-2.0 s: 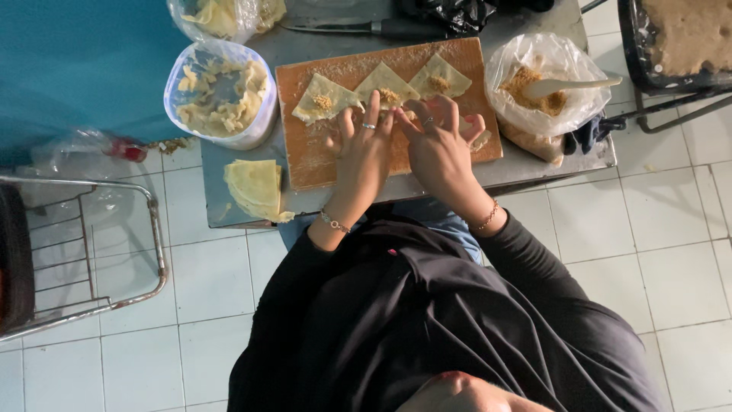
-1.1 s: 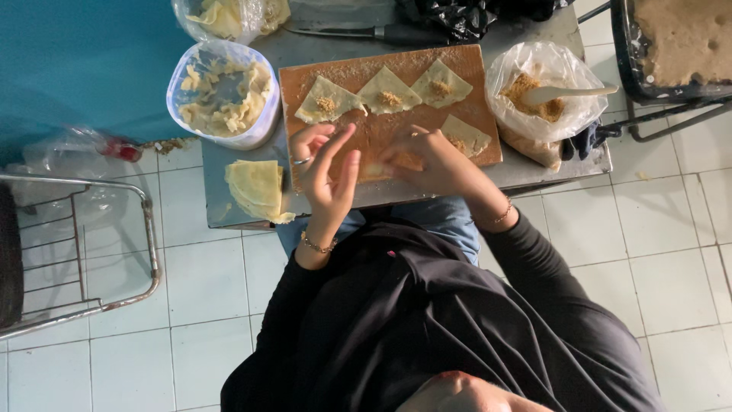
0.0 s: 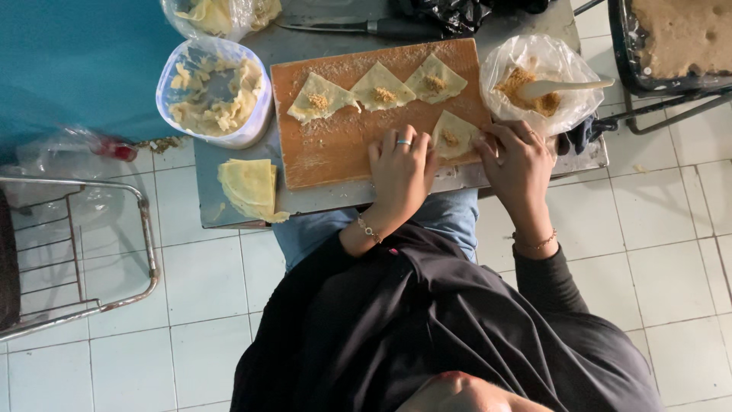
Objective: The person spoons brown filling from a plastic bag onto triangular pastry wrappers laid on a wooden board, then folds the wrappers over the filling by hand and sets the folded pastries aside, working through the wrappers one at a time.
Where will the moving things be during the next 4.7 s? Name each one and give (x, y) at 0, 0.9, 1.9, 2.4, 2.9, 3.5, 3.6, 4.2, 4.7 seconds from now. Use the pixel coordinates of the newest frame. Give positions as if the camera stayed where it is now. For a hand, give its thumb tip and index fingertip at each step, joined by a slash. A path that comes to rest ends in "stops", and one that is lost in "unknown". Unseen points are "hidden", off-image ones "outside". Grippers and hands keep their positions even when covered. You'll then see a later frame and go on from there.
filled pastry wrapper: (454, 136) (452, 131) (451, 129) (451, 128) (451, 125) (451, 123) stops
left hand: (434, 152)/(424, 140) (450, 150)/(459, 120) (457, 155)/(448, 145) (449, 135)/(443, 129) (437, 143)/(435, 139) (435, 138)/(437, 128) (438, 138)/(436, 133) (436, 139)/(437, 136) (438, 141)/(441, 129)
right hand: (479, 140)/(487, 129) (467, 140)/(474, 116) (463, 143)/(468, 121) (461, 138)/(462, 133) (473, 151)/(457, 133) (460, 139)/(458, 129) (457, 138)/(455, 130) (453, 143)/(458, 130) (456, 132)/(453, 129)

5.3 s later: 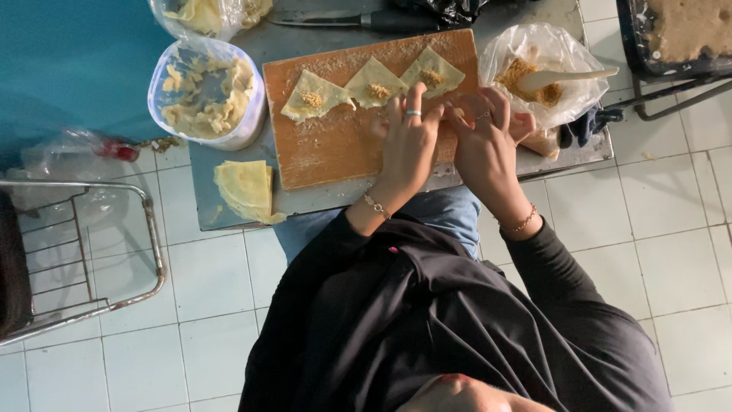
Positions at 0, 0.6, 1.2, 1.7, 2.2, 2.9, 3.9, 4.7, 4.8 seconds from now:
filled pastry wrapper: (446, 110) (443, 101) (438, 103) (412, 136) hidden hidden hidden hidden hidden
filled pastry wrapper: (312, 97) (312, 97) (312, 97) (312, 97) (312, 97) (316, 95) (361, 143) stops
left hand: (430, 130)/(442, 108) (424, 130)/(432, 94) (394, 120)/(397, 96) (321, 127)/(319, 109) (293, 109)/(277, 102) (299, 99)/(292, 102) (363, 148)/(359, 139) (357, 160)/(356, 148) (358, 161)/(355, 150)
right hand: (465, 133)/(448, 110) (459, 123)/(444, 100) (450, 113)/(443, 100) (423, 141)/(420, 136) unknown

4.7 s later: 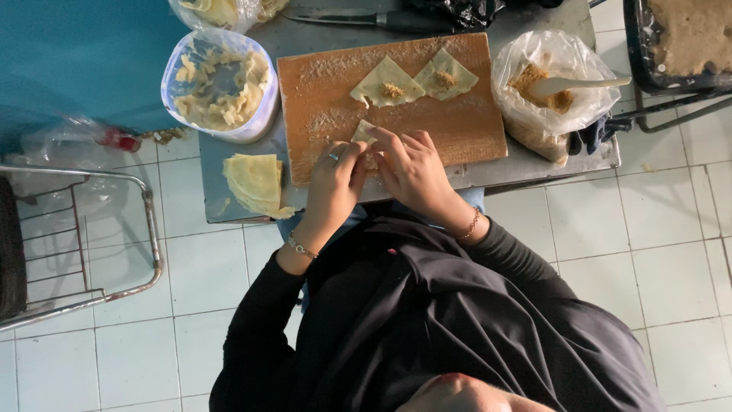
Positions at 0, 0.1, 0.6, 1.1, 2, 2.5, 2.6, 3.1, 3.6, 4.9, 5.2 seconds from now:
left hand: (364, 159)/(364, 147) (365, 160)/(363, 149) (363, 164)/(363, 152) (369, 162)/(360, 152) (363, 151)/(359, 147) (360, 145)/(349, 138) (359, 148)/(345, 143) (360, 163)/(361, 148) (359, 150)/(357, 144) (361, 151)/(357, 142) (361, 149)/(360, 135)
right hand: (377, 157)/(372, 128) (382, 159)/(372, 128) (383, 173)/(371, 119) (376, 156)/(370, 131) (376, 151)/(374, 139) (381, 155)/(370, 150) (380, 156)/(370, 151) (383, 159)/(372, 150) (374, 155)/(372, 145) (374, 150)/(366, 136) (376, 151)/(369, 134)

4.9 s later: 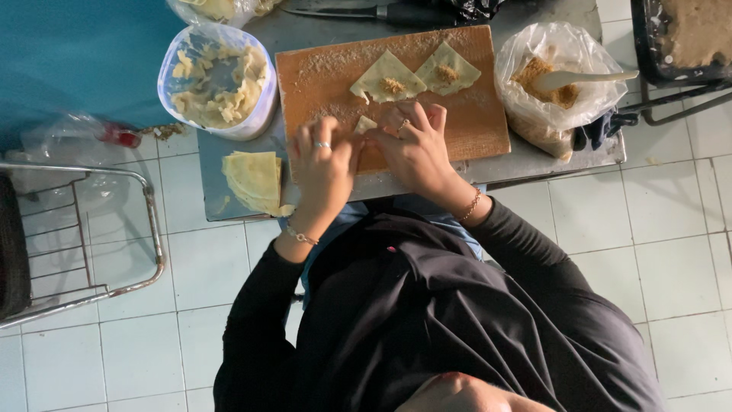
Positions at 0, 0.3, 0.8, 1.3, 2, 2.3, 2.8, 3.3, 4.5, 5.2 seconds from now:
filled pastry wrapper: (365, 126) (366, 124) (363, 123) (358, 119) (351, 114) (349, 112) (344, 140) hidden hidden hidden
filled pastry wrapper: (389, 80) (389, 80) (389, 80) (389, 80) (389, 80) (389, 80) (389, 80) (389, 80) (394, 104) (392, 115)
left hand: (362, 147)/(358, 138) (362, 145)/(361, 130) (360, 132)/(358, 125) (356, 149)/(356, 116) (340, 127)/(341, 93) (316, 118)/(321, 91) (312, 109)/(314, 82) (359, 85)/(348, 81) (379, 103)/(371, 101) (390, 128)/(391, 125)
right hand: (375, 146)/(367, 131) (377, 146)/(369, 130) (380, 143)/(368, 122) (373, 132)/(361, 99) (370, 127)/(361, 110) (369, 118)/(361, 110) (359, 141)/(355, 126) outside (414, 104)/(413, 85) (405, 128)/(415, 82)

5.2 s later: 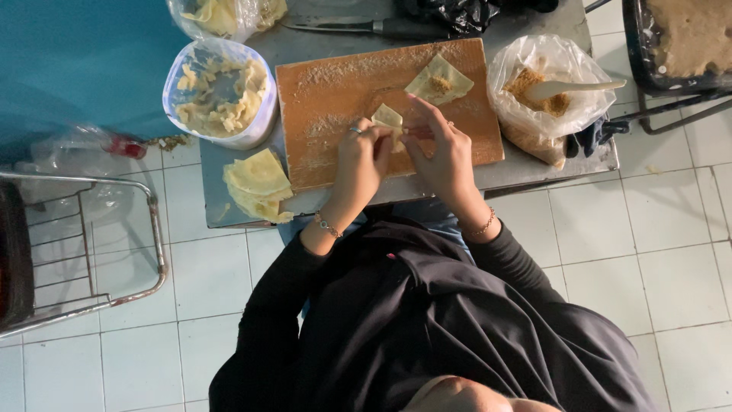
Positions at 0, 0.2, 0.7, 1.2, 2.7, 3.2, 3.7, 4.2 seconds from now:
left hand: (388, 138)/(389, 134) (393, 141)/(389, 135) (371, 158)/(387, 135) (382, 138)/(384, 131) (386, 141)/(382, 131) (380, 140)/(373, 134) (383, 132)/(376, 128) (380, 131)/(377, 124)
right hand: (403, 137)/(411, 92) (399, 143)/(402, 100) (407, 149)/(396, 102) (397, 143)/(388, 104) (407, 146)/(394, 126) (396, 139)/(393, 127) stops

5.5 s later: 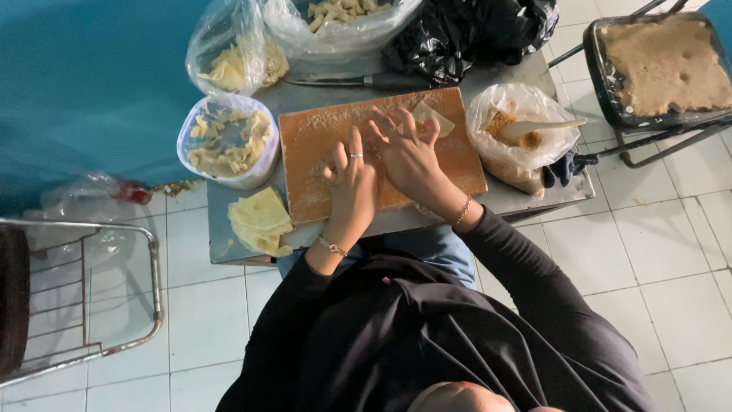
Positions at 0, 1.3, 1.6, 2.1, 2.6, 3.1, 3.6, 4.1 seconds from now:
left hand: (372, 173)/(367, 144) (356, 155)/(357, 147) (364, 161)/(362, 150) stops
right hand: (379, 150)/(372, 126) outside (371, 151)/(370, 114) (381, 173)/(372, 151) stops

